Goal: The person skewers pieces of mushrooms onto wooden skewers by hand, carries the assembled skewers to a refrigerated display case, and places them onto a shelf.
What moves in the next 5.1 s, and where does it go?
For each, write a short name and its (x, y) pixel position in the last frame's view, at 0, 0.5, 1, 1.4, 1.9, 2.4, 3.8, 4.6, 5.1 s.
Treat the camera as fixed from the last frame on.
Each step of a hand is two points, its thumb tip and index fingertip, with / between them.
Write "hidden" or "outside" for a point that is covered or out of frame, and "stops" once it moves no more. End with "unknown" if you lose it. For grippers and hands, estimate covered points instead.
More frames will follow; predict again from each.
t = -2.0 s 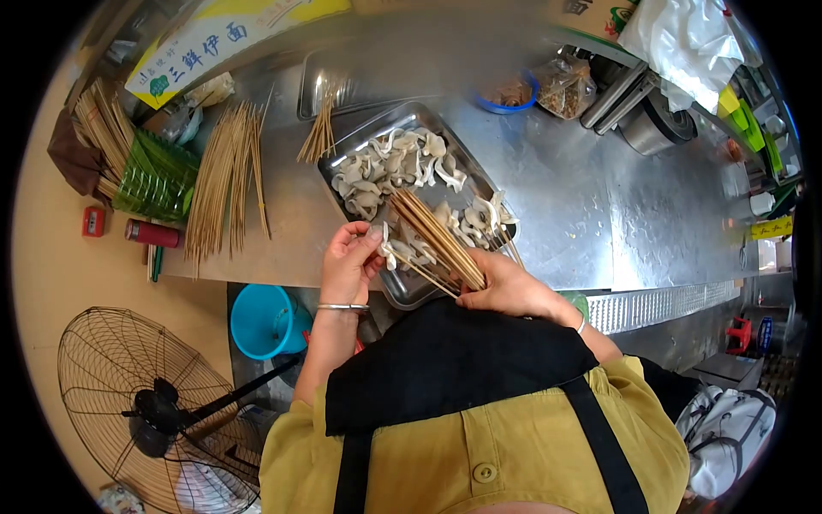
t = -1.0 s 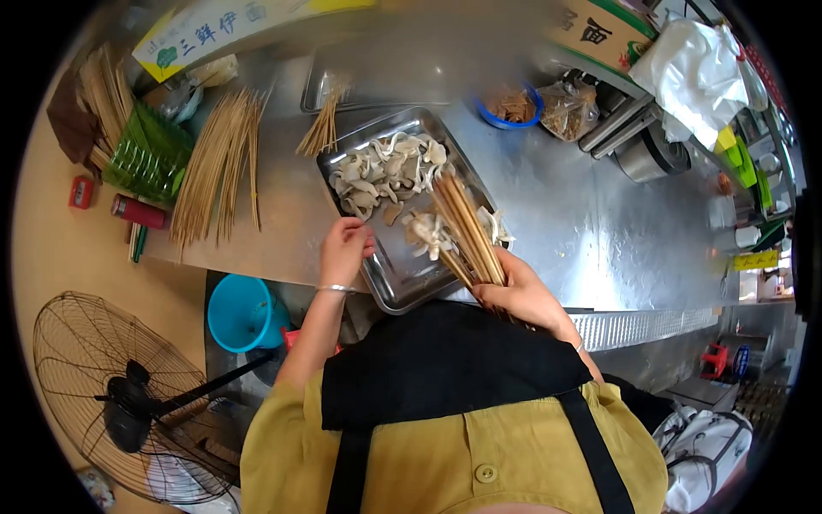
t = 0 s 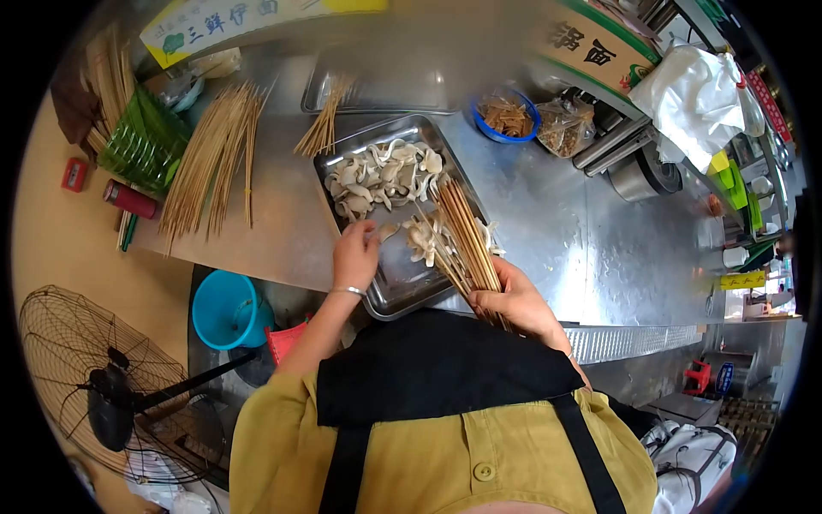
bundle of bare wooden skewers: (471, 240) (468, 244) (447, 250) (441, 251) (440, 252) (441, 255) (515, 274) (540, 312) (448, 303)
bunch of mushroom skewers: (451, 263) (447, 266) (436, 270) (433, 272) (432, 272) (433, 277) (456, 219) (441, 191) (212, 110)
grey oyster mushroom piece: (387, 233) (385, 233) (360, 221) (365, 225) (365, 234) (375, 240) hidden hidden hidden
left hand: (374, 231)/(373, 225) (386, 236)/(382, 228) (353, 220)/(354, 208) (363, 220)/(358, 210) (376, 232)/(376, 223) (381, 239)/(375, 228) (487, 286)/(519, 267) (467, 270)/(484, 265) (261, 106)/(272, 129)
right hand: (473, 296)/(467, 271) (468, 299)/(464, 272) (451, 306)/(449, 279) (448, 308)/(447, 283) (449, 311)/(443, 280) (449, 313)/(444, 282) (485, 254)/(505, 227) (471, 306)/(475, 286) (478, 340)/(485, 330)

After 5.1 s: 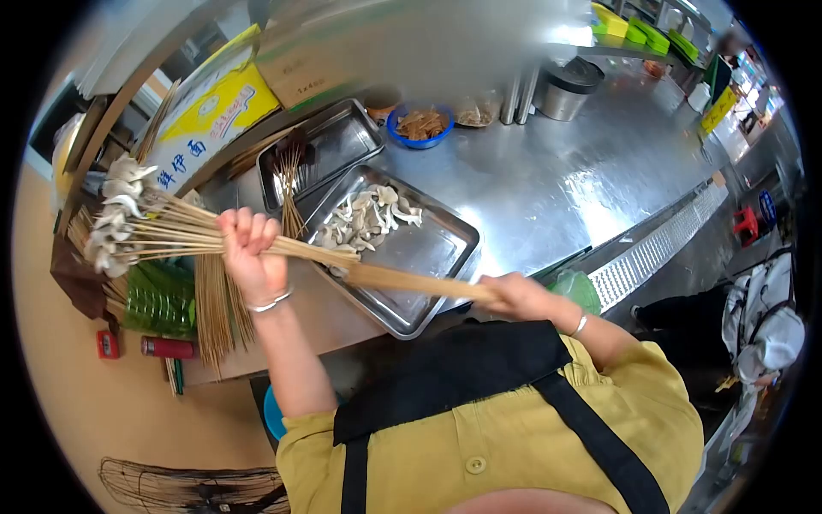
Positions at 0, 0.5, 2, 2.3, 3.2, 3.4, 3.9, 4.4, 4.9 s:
bundle of bare wooden skewers: (424, 284) (431, 184) (525, 186) hidden hidden hidden hidden hidden hidden
bunch of mushroom skewers: (193, 231) (207, 298) (713, 268) (732, 239) (754, 205) (762, 198) (770, 171) (757, 122) (746, 94)
left hand: (221, 215)/(234, 226) (260, 301)/(281, 311) (625, 213)/(618, 217) (634, 209)/(628, 207) (711, 168)/(707, 168) (712, 167)/(709, 167) (758, 161)/(755, 164) (759, 127)/(759, 131) (747, 100)/(747, 102)
right hand: (481, 306)/(484, 295) (460, 207)/(468, 197) (695, 305)/(690, 313) (717, 256)/(714, 262) (750, 213)/(748, 216) (759, 207)/(758, 209) (770, 181)/(769, 182) (758, 134)/(757, 134) (751, 103)/(751, 104)

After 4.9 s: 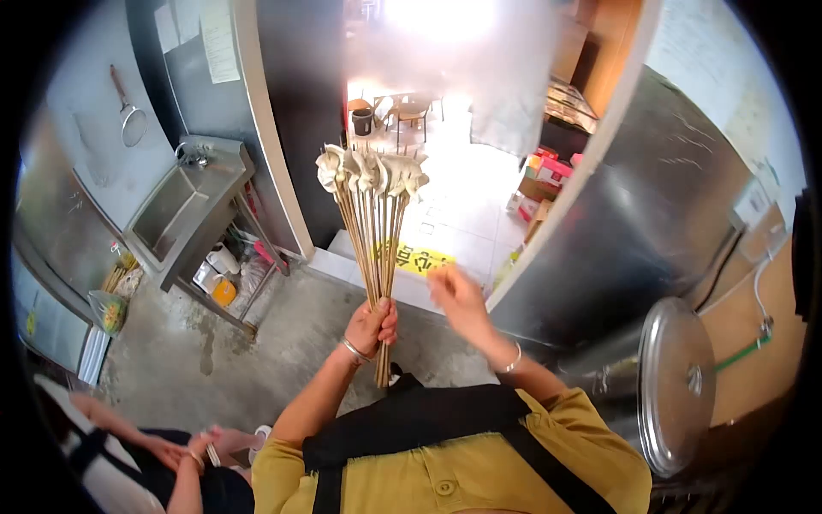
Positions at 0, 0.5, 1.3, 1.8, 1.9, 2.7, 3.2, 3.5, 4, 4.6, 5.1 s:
bunch of mushroom skewers: (376, 238) (361, 114) (411, 77) (448, 79) (452, 81) (470, 62) (472, 53) (467, 49) (469, 42) (478, 39) (489, 38)
left hand: (385, 297)/(391, 311) (360, 148)/(363, 160) (405, 98)/(407, 106) (442, 92)/(444, 98) (445, 94)/(446, 100) (467, 69)/(468, 73) (470, 58)/(471, 61) (466, 53)/(468, 55) (468, 46)/(468, 48) (476, 42)/(477, 44) (487, 41)/(487, 42)
right hand: (430, 286)/(435, 283) (372, 113)/(377, 115) (417, 76)/(421, 77) (455, 78)/(454, 77) (457, 79)/(456, 79) (473, 60)/(473, 62) (475, 52)/(474, 52) (469, 47)/(469, 48) (472, 41)/(471, 42) (480, 37)/(479, 38) (491, 37)/(492, 37)

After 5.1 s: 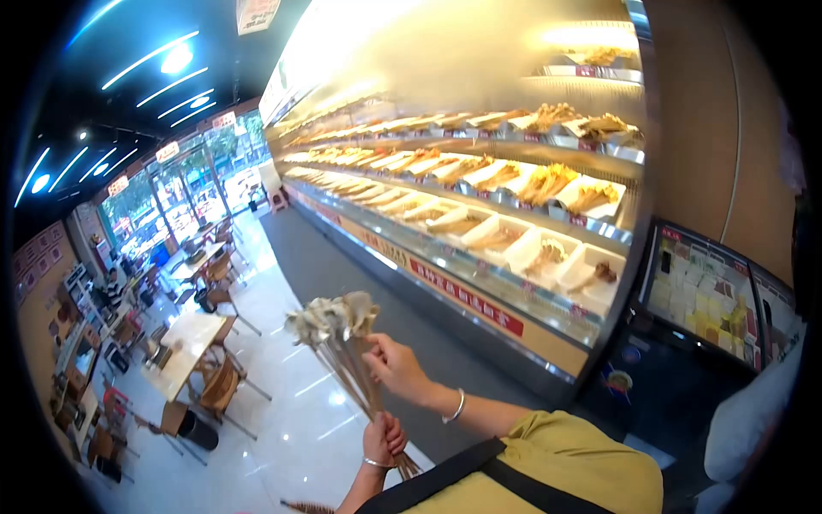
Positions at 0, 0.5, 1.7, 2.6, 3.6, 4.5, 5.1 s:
bunch of mushroom skewers: (353, 370) (307, 206) (384, 88) (395, 73) (405, 77) (400, 86) (400, 86)
bunch of mushroom skewers: hidden hidden (403, 85) (405, 83) (386, 78) (403, 83) (407, 82)
left hand: (376, 412)/(388, 427) (320, 219)/(327, 228) (396, 84)/(407, 87) (406, 84)/(408, 85) (388, 79)/(391, 79) (404, 81)/(405, 82) (400, 76)/(406, 81)
right hand: (368, 355)/(368, 341) (335, 250)/(340, 247) (388, 101)/(389, 104) (405, 80)/(408, 80) (412, 84)/(416, 82) (394, 77)/(403, 74) (402, 76)/(410, 76)

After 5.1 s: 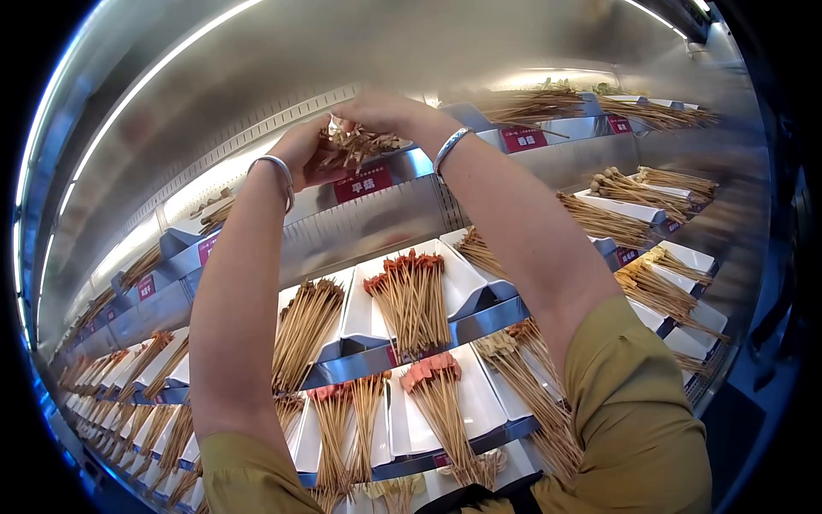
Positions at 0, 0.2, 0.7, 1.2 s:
left hand: (329, 111)/(344, 140) (331, 127)/(318, 151) (331, 117)/(329, 130) (356, 124)/(362, 132)
right hand: (330, 112)/(348, 122) (334, 107)/(348, 118) (358, 89)/(364, 94) (359, 111)/(370, 117)

